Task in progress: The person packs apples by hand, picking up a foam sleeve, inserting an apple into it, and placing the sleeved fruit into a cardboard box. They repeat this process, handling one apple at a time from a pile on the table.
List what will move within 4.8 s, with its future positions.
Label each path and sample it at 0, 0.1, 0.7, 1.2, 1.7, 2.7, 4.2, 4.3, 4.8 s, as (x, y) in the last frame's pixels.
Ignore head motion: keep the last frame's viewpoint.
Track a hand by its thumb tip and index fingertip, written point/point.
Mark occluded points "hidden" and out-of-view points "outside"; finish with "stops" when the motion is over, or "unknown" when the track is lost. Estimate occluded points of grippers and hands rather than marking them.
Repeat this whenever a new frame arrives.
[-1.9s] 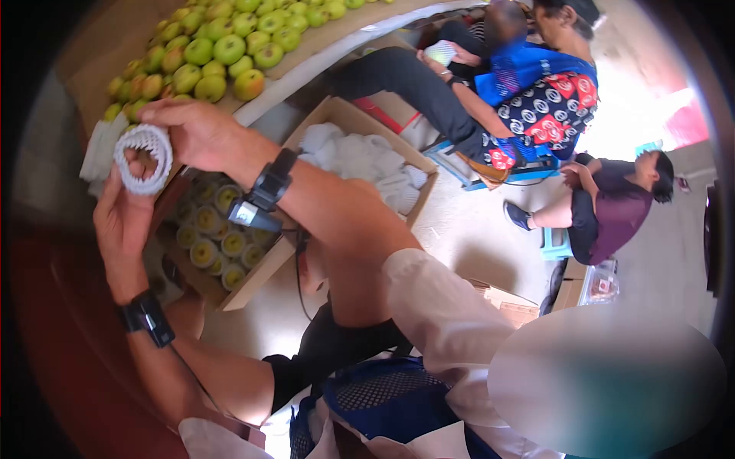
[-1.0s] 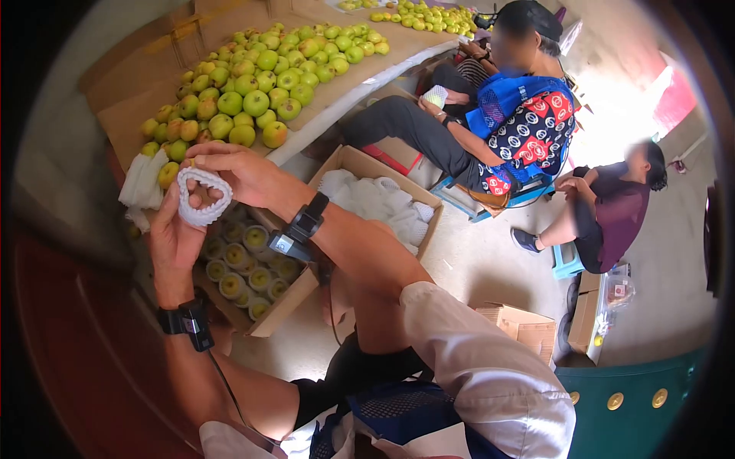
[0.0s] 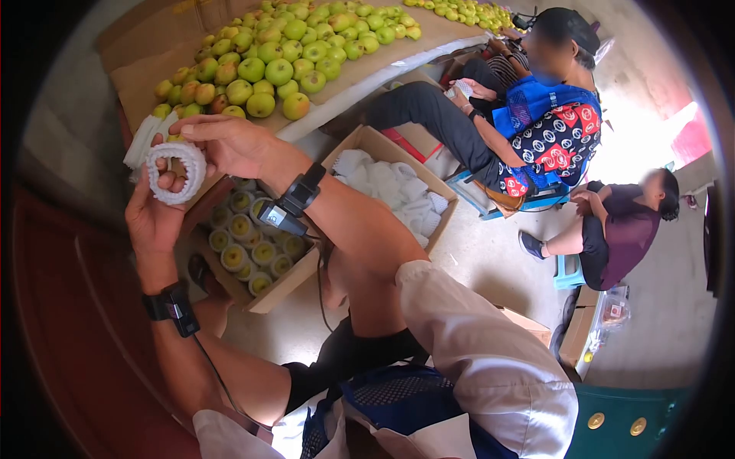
white foam net sleeve: (175, 173) (173, 171) (188, 164) (164, 165) (190, 136) (158, 195) (119, 198) stops
yellow-green apple: (202, 134) (202, 134) (202, 134) (202, 134) (202, 134) (202, 134) (195, 150) (200, 157) (187, 174)
left hand: (144, 169)/(162, 138) (144, 171)/(161, 138) (155, 167)/(172, 138) (154, 160)/(150, 142) (142, 161)/(150, 150) (135, 192)/(147, 182) (98, 210)/(105, 195) stops
right hand: (187, 130)/(174, 132) (190, 131)/(174, 135) (197, 124)/(180, 128) (184, 154)/(185, 147) (212, 125)/(206, 125) (193, 175)/(195, 165) (196, 155)/(200, 135) (200, 164)/(202, 139) (192, 186)/(185, 155)

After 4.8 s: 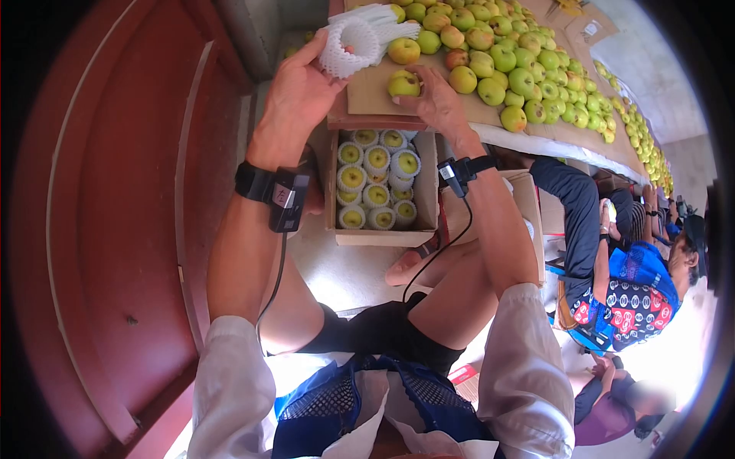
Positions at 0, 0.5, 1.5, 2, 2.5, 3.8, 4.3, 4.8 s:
white foam net sleeve: (349, 48) (374, 50) (426, 81) (421, 122) (421, 90) (413, 76) (420, 69) (419, 70)
yellow-green apple: (403, 86) (411, 85) (411, 85) (411, 85) (411, 85) (411, 74) (416, 67) (416, 67)
left hand: (319, 34)/(332, 28) (343, 36)/(358, 33) (392, 56)/(410, 60) (396, 99)/(408, 105) (396, 72)/(400, 81) (386, 57)/(386, 62) (387, 48)/(391, 52) (384, 42)/(389, 44)
right hand: (396, 98)/(408, 69) (423, 72)/(432, 58) (451, 81)/(443, 80) (440, 116)/(431, 116) (430, 80)/(428, 83) (437, 57)/(431, 61) (446, 52)/(439, 53) (452, 63)/(444, 53)

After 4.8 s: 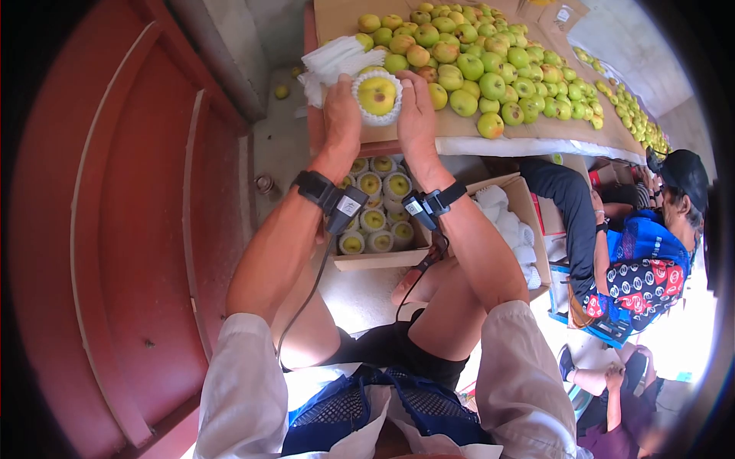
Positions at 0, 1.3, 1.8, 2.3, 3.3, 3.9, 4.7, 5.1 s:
white foam net sleeve: (377, 98) (374, 161) hidden hidden (374, 208) stops
yellow-green apple: (377, 95) (381, 161) hidden hidden (374, 206) stops
white foam net sleeve: hidden hidden hidden hidden hidden hidden (360, 52) (354, 75)
left hand: (346, 77)/(354, 77) (361, 96)/(340, 100) unknown
right hand: (408, 84)/(400, 76) (379, 171)/(383, 137) unknown

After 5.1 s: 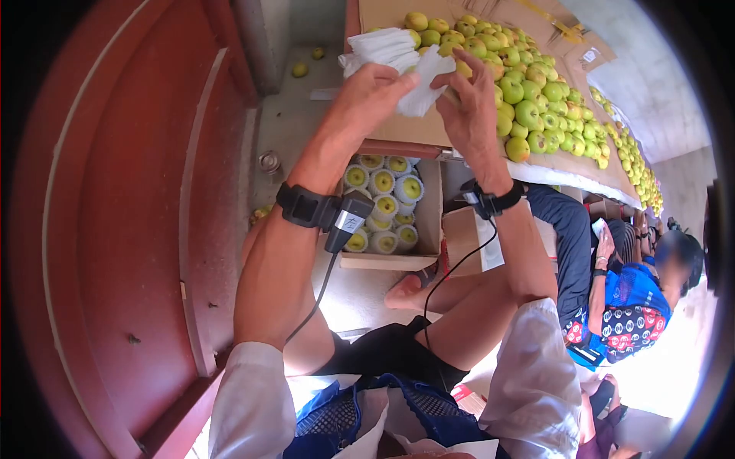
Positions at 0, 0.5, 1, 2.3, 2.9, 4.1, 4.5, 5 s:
white foam net sleeve: (425, 80) (429, 104) (441, 117) (441, 133) (464, 152) (464, 146) (462, 150) (469, 138)
left hand: (410, 76)/(400, 78) (423, 91)/(426, 92) (425, 100)/(426, 97) (435, 115)/(432, 110) (468, 113)/(474, 128) (462, 132)/(460, 124) (457, 129)/(455, 122) (465, 145)/(462, 130)
right hand: (445, 97)/(440, 84) (466, 138)/(458, 120) (474, 130)/(485, 113) (452, 138)/(456, 128) (485, 141)/(472, 130) (473, 144)/(468, 134) (473, 143)/(466, 134) (481, 135)/(477, 128)

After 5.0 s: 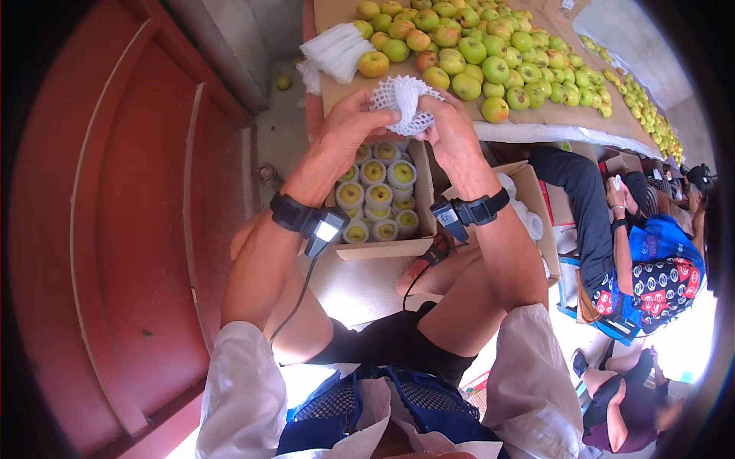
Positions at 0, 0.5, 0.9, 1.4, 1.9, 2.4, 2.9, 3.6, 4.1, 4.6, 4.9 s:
white foam net sleeve: (405, 104) (396, 111) (409, 102) (408, 98) (388, 92) (406, 108) (402, 112) (398, 129) (325, 64) (293, 57) (290, 59)
left hand: (396, 111)/(398, 98) (384, 108)/(378, 98) (376, 82)/(393, 85) (402, 101)/(396, 81) (367, 74)/(386, 64) (379, 88)/(400, 85) (380, 88)/(402, 92) (380, 98)/(406, 110) (293, 57)/(318, 45) (262, 55)/(278, 46) (258, 58)/(276, 47)
right hand: (418, 98)/(415, 92) (407, 107)/(409, 100) (413, 106)/(402, 104) (417, 103)/(398, 102) (422, 84)/(391, 90) (432, 83)/(408, 79) (421, 85)/(405, 85) (419, 93)/(397, 87) (421, 95)/(424, 94) (432, 85)/(453, 69) (423, 88)/(442, 73)

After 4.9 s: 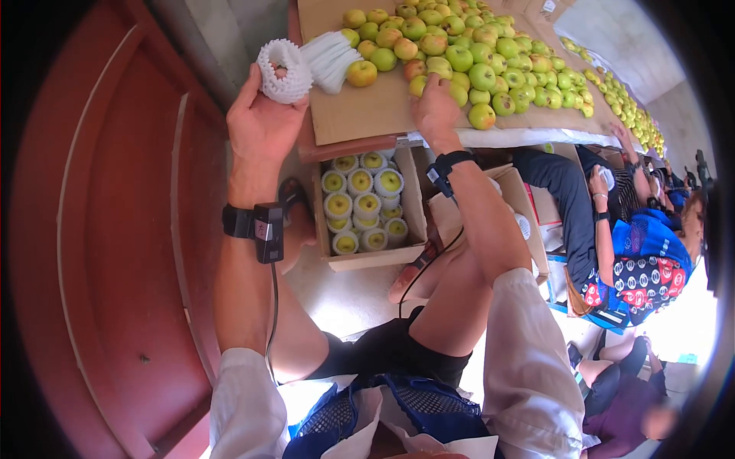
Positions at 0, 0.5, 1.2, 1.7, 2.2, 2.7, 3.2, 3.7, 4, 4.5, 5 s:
white foam net sleeve: (284, 71) (289, 75) (293, 73) (292, 76) (295, 79) (330, 87) (338, 90) (355, 96) (370, 90) (356, 104) (356, 111)
yellow-green apple with blush: (420, 86) (406, 96) (407, 85) (372, 112) stops
left hand: (250, 70)/(269, 57) (256, 72)/(280, 56) (264, 66)/(282, 58) (261, 69)/(280, 63) (265, 71)/(286, 59) (299, 72)/(324, 57) (326, 79)/(335, 69) (324, 84)/(340, 84) (342, 95)/(343, 86) (353, 108)/(344, 100) (348, 113)/(347, 93)
right hand: (412, 98)/(431, 83) (406, 97)/(412, 90) (418, 82)/(406, 82) (373, 107)/(379, 101) (381, 97)/(386, 97) (374, 75)/(356, 83) (345, 107)/(356, 89) (365, 97)/(368, 88) (399, 88)/(394, 83) (389, 100)/(381, 91) (392, 99)/(381, 92)

